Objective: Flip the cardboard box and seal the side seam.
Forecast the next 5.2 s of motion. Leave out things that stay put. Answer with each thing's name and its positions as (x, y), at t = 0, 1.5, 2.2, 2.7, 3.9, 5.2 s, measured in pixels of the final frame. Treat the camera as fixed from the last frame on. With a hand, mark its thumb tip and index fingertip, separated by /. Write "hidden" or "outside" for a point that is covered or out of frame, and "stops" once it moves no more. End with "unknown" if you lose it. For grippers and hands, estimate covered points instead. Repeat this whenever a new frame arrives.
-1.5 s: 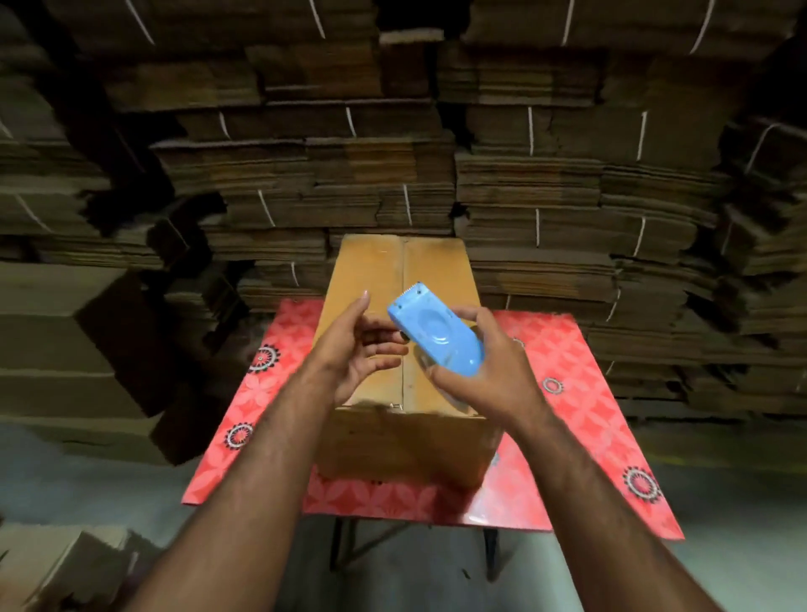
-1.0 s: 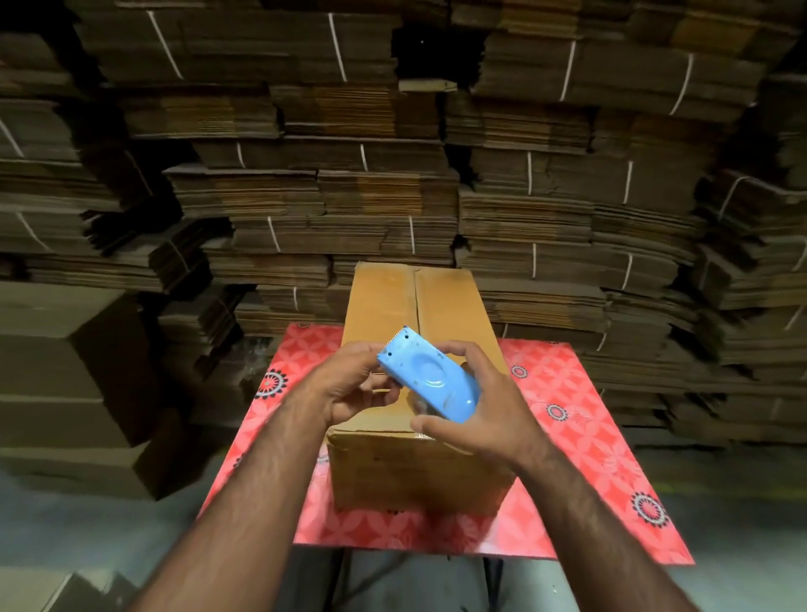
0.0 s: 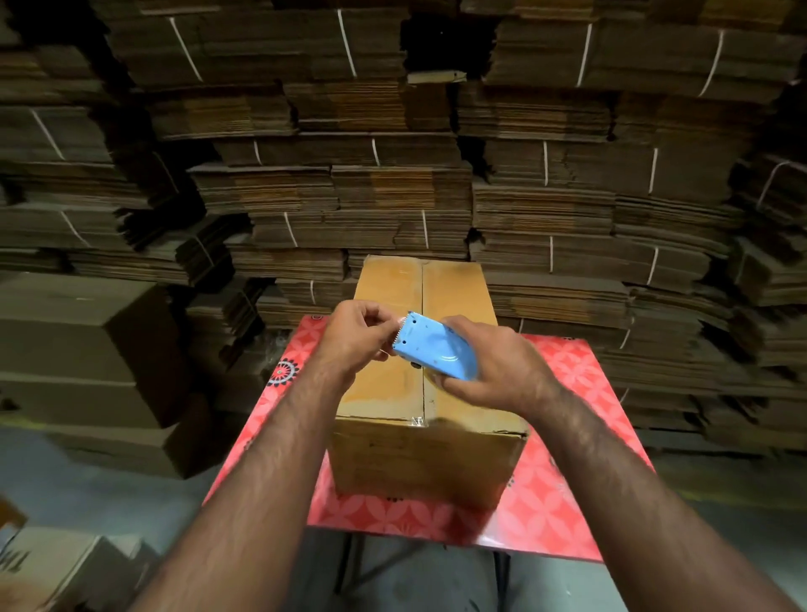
blue tape dispenser: (441, 353) (431, 400) (412, 406) (407, 406) (389, 397) (474, 403)
left hand: (399, 321)/(400, 329) (310, 397)/(304, 408) (319, 419)/(319, 418) (329, 433)/(319, 426) (338, 412)/(348, 381) (401, 442)/(410, 393)
right hand: (432, 373)/(442, 322) (415, 423)/(396, 369) (397, 426)/(384, 375) (395, 428)/(383, 377) (363, 413)/(365, 371) (446, 419)/(431, 375)

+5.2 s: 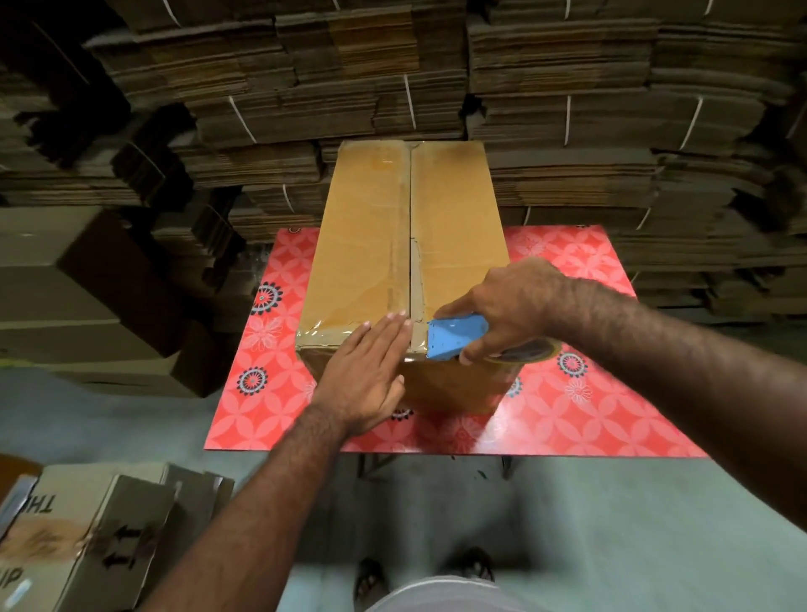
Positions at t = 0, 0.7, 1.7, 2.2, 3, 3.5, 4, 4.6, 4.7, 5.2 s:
blue tape dispenser: (482, 338) (563, 347) (604, 360) (575, 362) (568, 382) (569, 391) stops
left hand: (399, 378)/(404, 322) (473, 392)/(473, 317) (486, 417)/(478, 334) (508, 416)/(524, 340) (507, 412)/(525, 336) (466, 430)/(473, 342) (459, 422)/(477, 339) (410, 367)/(435, 319) (409, 363)/(422, 317) (360, 364)/(381, 322)
right hand: (449, 359)/(427, 304) (534, 362)/(505, 308) (578, 379)/(552, 321) (562, 375)/(546, 329) (542, 404)/(548, 356) (532, 350)/(543, 326) (527, 344)/(529, 330) (494, 358)/(503, 320) (494, 361)/(507, 324) (491, 363)/(490, 328)

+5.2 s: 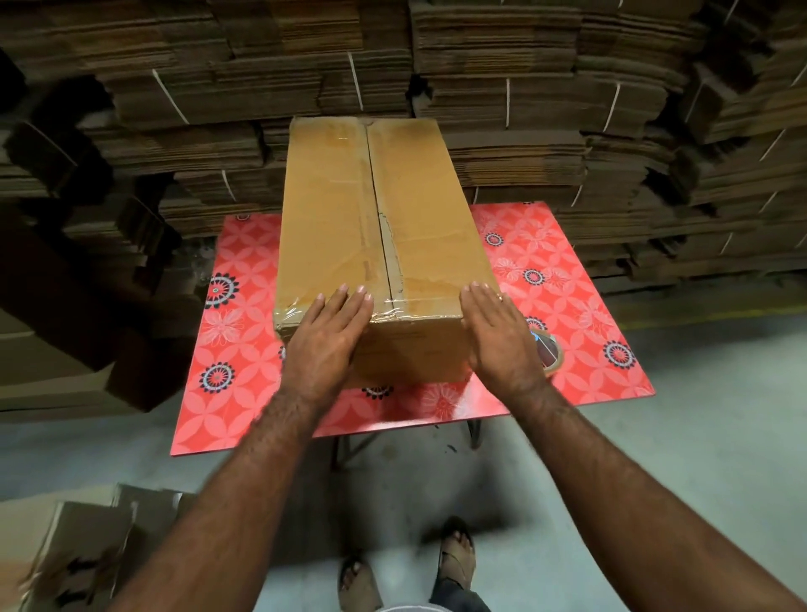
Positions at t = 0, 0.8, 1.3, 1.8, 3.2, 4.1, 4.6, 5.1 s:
left hand: (345, 339)/(364, 294) (342, 365)/(373, 305) (342, 360)/(373, 304) (339, 367)/(372, 305) (305, 351)/(323, 303) (279, 336)/(298, 304) (282, 331)/(275, 303) (289, 333)/(272, 301)
right hand: (475, 324)/(470, 292) (473, 313)/(514, 303) (466, 311)/(512, 308) (446, 317)/(474, 293) (400, 319)/(389, 289) (431, 338)/(406, 300) (306, 330)/(311, 300) (307, 327)/(311, 297)

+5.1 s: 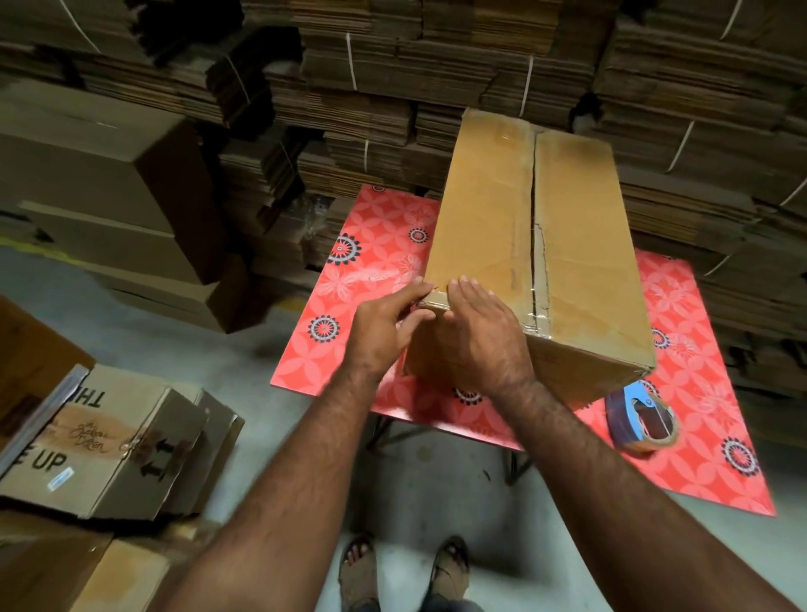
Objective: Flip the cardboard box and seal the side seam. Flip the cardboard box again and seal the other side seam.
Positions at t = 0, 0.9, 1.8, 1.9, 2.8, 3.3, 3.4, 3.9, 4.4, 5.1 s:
brown cardboard box: (535, 262) (535, 262) (535, 262) (535, 262) (527, 284) (523, 273) (521, 274) (496, 259) (510, 245) (520, 240)
left hand: (429, 313)/(422, 278) (366, 277)/(418, 291) (424, 313)/(435, 282) (423, 313)/(434, 284) (452, 266)/(410, 278) (513, 189)/(468, 172) (505, 177)/(460, 161) (524, 166)/(466, 154) (554, 181)/(525, 167) (621, 239)/(538, 254)
right hand: (449, 313)/(455, 286) (421, 314)/(444, 280) (551, 361)/(534, 315) (565, 360)/(549, 319) (624, 363)/(642, 355) (601, 225)/(612, 207) (593, 211)/(609, 193) (585, 230)/(610, 222) (565, 256)/(587, 257) (502, 168)/(517, 147)

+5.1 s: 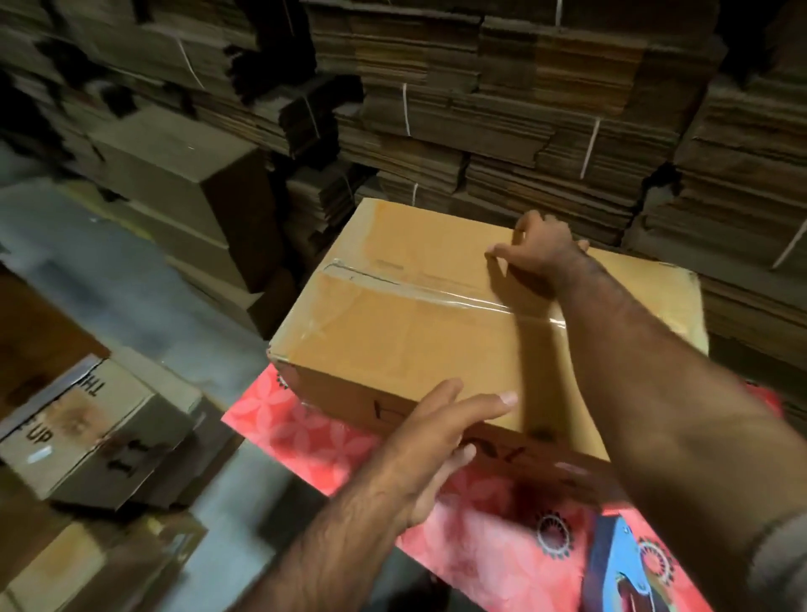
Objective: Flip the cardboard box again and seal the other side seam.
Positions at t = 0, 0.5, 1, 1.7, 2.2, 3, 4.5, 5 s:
brown cardboard box: (479, 341) (538, 325) (525, 356) (524, 366) stops
blue tape dispenser: (623, 574) (623, 574) (623, 574) (623, 574) outside outside (604, 456) (650, 434)
left hand: (517, 403)/(474, 371) (507, 272)/(487, 278) (501, 289)/(487, 271) (445, 394)/(434, 340) (527, 504)/(512, 419) (656, 588)/(657, 594) (581, 399)/(581, 418) (608, 370)/(594, 377)
right hand: (488, 250)/(519, 226) (632, 259)/(643, 241) (609, 399)/(631, 377) (564, 492)/(620, 462) outside/(610, 608) outside (575, 527)/(638, 456) (638, 502)/(694, 390)

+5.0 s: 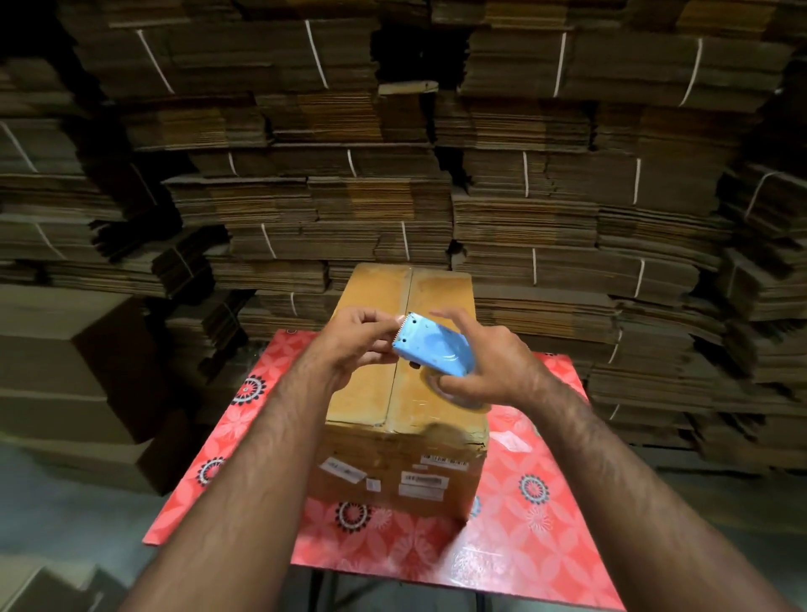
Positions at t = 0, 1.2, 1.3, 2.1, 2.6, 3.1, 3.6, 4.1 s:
blue tape dispenser: (441, 355) (361, 406) (357, 408) (339, 410) (336, 411) (336, 410) (388, 419) (408, 419)
left hand: (403, 323)/(401, 332) (278, 399)/(266, 407) (278, 403)/(267, 409) (283, 430)/(281, 432) (281, 380)/(290, 360) (300, 418)/(302, 383) (291, 425)/(304, 395) (315, 436)/(324, 388)
right hand: (430, 374)/(436, 317) (337, 429)/(348, 375) (330, 432)/(346, 381) (312, 432)/(330, 387) (313, 431)/(329, 385) (316, 432)/(324, 382) (368, 433)/(369, 384) (387, 434)/(384, 385)

